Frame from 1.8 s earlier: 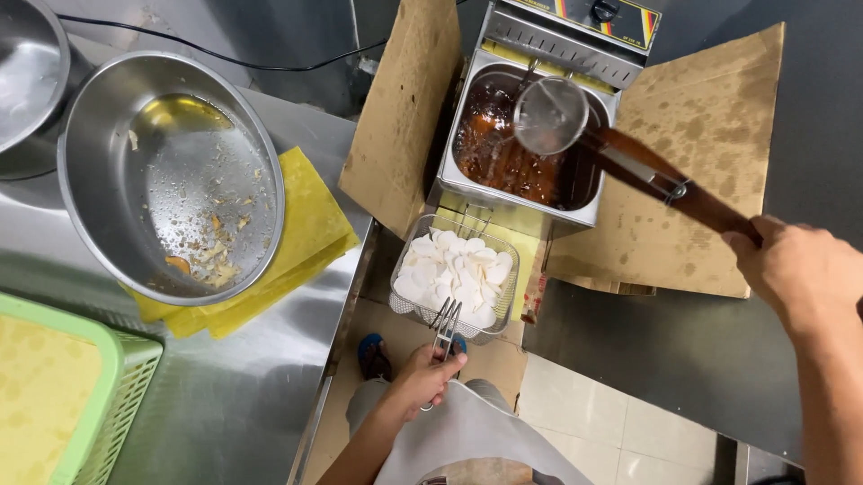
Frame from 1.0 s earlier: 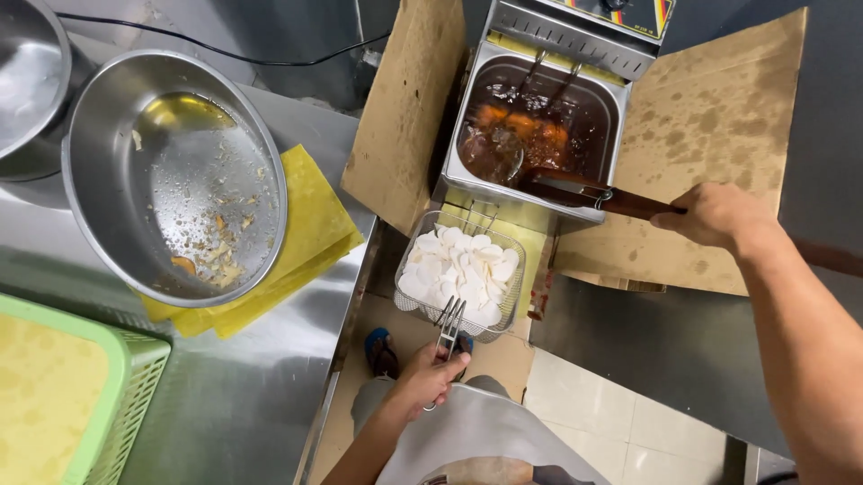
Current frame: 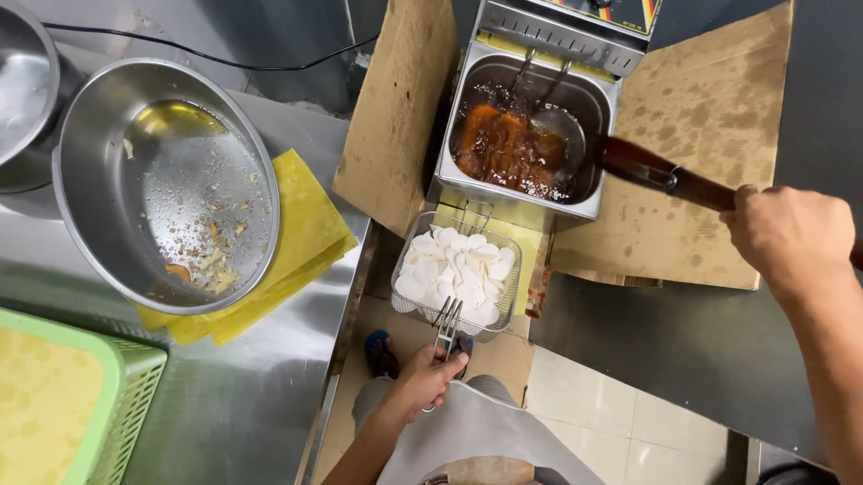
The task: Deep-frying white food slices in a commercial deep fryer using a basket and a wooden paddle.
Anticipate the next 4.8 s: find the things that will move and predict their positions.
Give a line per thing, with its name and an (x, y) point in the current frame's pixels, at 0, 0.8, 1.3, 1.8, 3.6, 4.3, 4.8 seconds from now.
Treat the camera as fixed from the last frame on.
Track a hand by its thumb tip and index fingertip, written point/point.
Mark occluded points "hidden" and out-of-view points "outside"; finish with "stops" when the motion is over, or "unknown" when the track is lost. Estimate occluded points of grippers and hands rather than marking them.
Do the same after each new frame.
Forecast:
mesh skimmer tied to a wooden paddle: (672, 179) (601, 203) (655, 215) (644, 198) hidden (384, 229) (393, 241)
wire fry basket of white slices: (456, 273) (458, 274) (458, 274) (456, 276) (441, 290) (432, 298) (436, 297)
left hand: (466, 355)/(449, 364) (465, 354)/(450, 365) (465, 355)/(450, 364) (465, 354)/(449, 364) (477, 350)/(462, 365) (473, 356)/(457, 359) (476, 351)/(472, 360)
right hand: (726, 213)/(752, 216) (648, 228)/(660, 229) (705, 264)/(724, 260) (691, 231)/(709, 239) unknown

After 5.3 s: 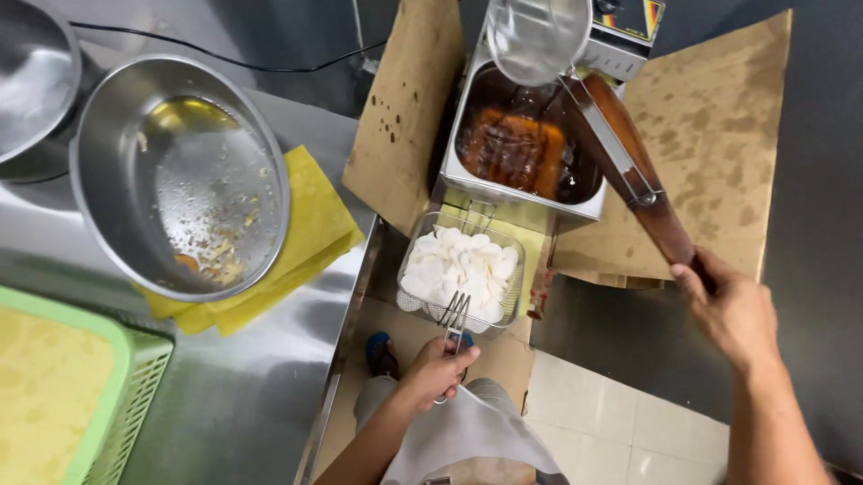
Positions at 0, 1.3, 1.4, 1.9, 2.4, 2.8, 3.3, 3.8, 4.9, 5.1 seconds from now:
mesh skimmer tied to a wooden paddle: (646, 199) (641, 219) (661, 214) (666, 183) (620, 191) (625, 226) (692, 182) (617, 207) (667, 184) (636, 202)
right hand: (678, 268)/(683, 252) (705, 260)/(698, 256) (721, 259)/(718, 253) (740, 215)/(730, 208) (679, 213)/(681, 212) (685, 269)/(679, 264) (736, 239)/(747, 225) (662, 236)/(672, 223) (724, 222)/(728, 219) (686, 230)/(692, 222)

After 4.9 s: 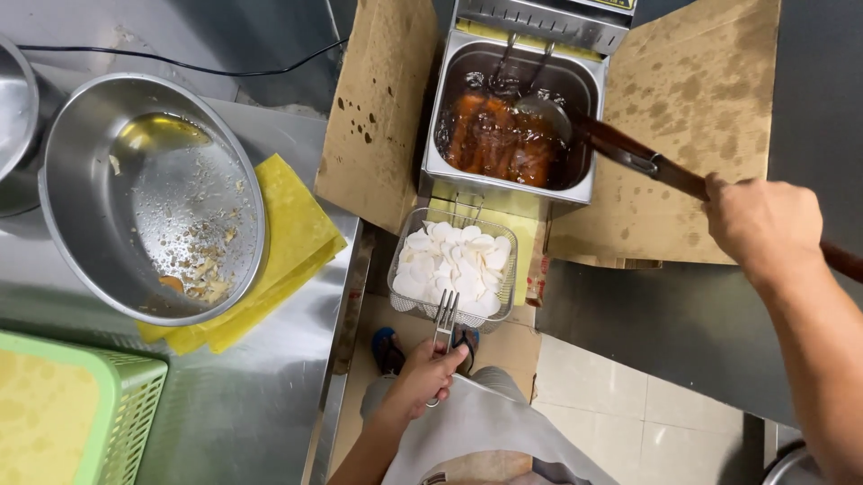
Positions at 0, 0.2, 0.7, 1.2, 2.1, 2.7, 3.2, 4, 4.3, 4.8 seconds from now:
mesh skimmer tied to a wooden paddle: (654, 164) (622, 186) (597, 214) (604, 274) (480, 263) (366, 253) (467, 233) (651, 163) (639, 185) (628, 199)
wire fry basket of white slices: (453, 267) (451, 267) (453, 267) (454, 268) (432, 291) (424, 298) (433, 280) (455, 263) stops
left hand: (465, 345)/(450, 357) (464, 345)/(452, 356) (465, 345)/(453, 356) (467, 344)/(450, 354) (475, 341)/(472, 350) (478, 343)/(465, 351) (478, 341)/(470, 351) (467, 342)/(454, 355) stops
right hand: (714, 201)/(720, 197) (674, 212)/(682, 203) (645, 261)/(643, 249) (624, 336)/(633, 352) unknown

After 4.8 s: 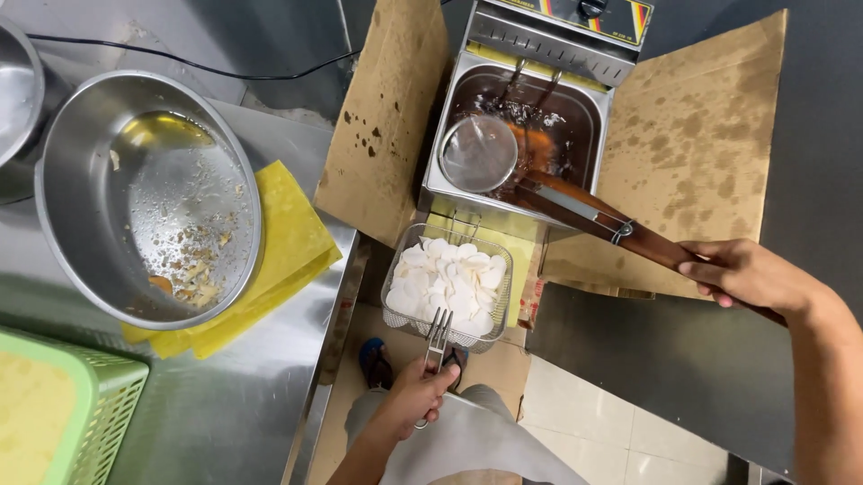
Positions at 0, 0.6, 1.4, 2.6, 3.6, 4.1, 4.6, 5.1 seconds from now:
mesh skimmer tied to a wooden paddle: (620, 232) (649, 194) (625, 216) (668, 191) (582, 273) (652, 277) (616, 224) (573, 216)
right hand: (683, 268)/(664, 257) (718, 224)/(699, 214) (679, 238)/(672, 240) (719, 231)/(714, 209) (616, 325)/(611, 306) (669, 338)/(669, 322) (645, 262)/(649, 258) (606, 253)/(602, 254)

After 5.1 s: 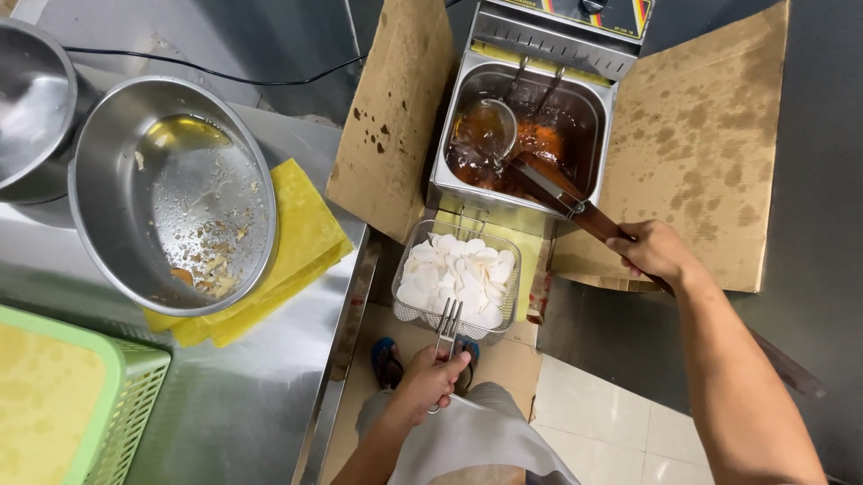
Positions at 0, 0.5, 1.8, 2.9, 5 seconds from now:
mesh skimmer tied to a wooden paddle: (577, 209) (615, 264) (358, 270) (171, 221) (168, 225)
wire fry basket of white slices: (457, 279) (456, 282) (442, 291) hidden (535, 134)
right hand: (611, 244)/(607, 246) (642, 319)/(647, 329) (436, 313)/(431, 285) (254, 275)/(217, 245) unknown

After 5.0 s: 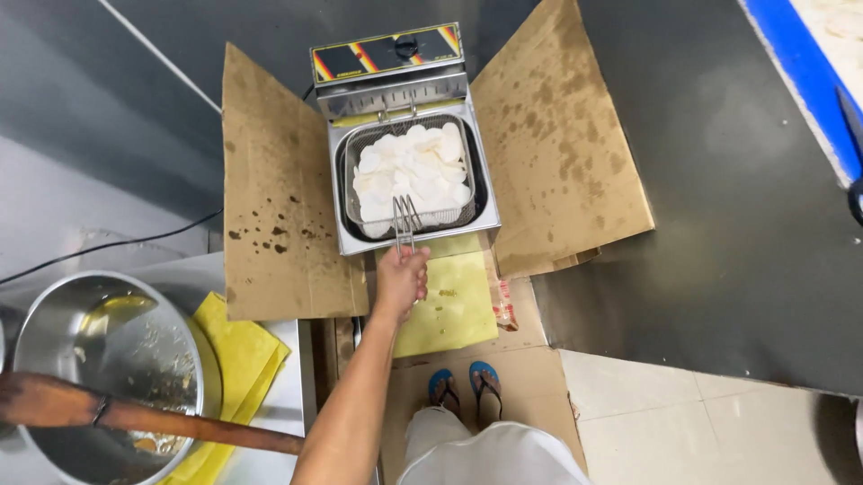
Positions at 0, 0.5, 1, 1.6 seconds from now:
left hand: (426, 251)/(422, 256) (426, 293)/(431, 295) (436, 314)/(431, 316) (434, 305)/(428, 312)

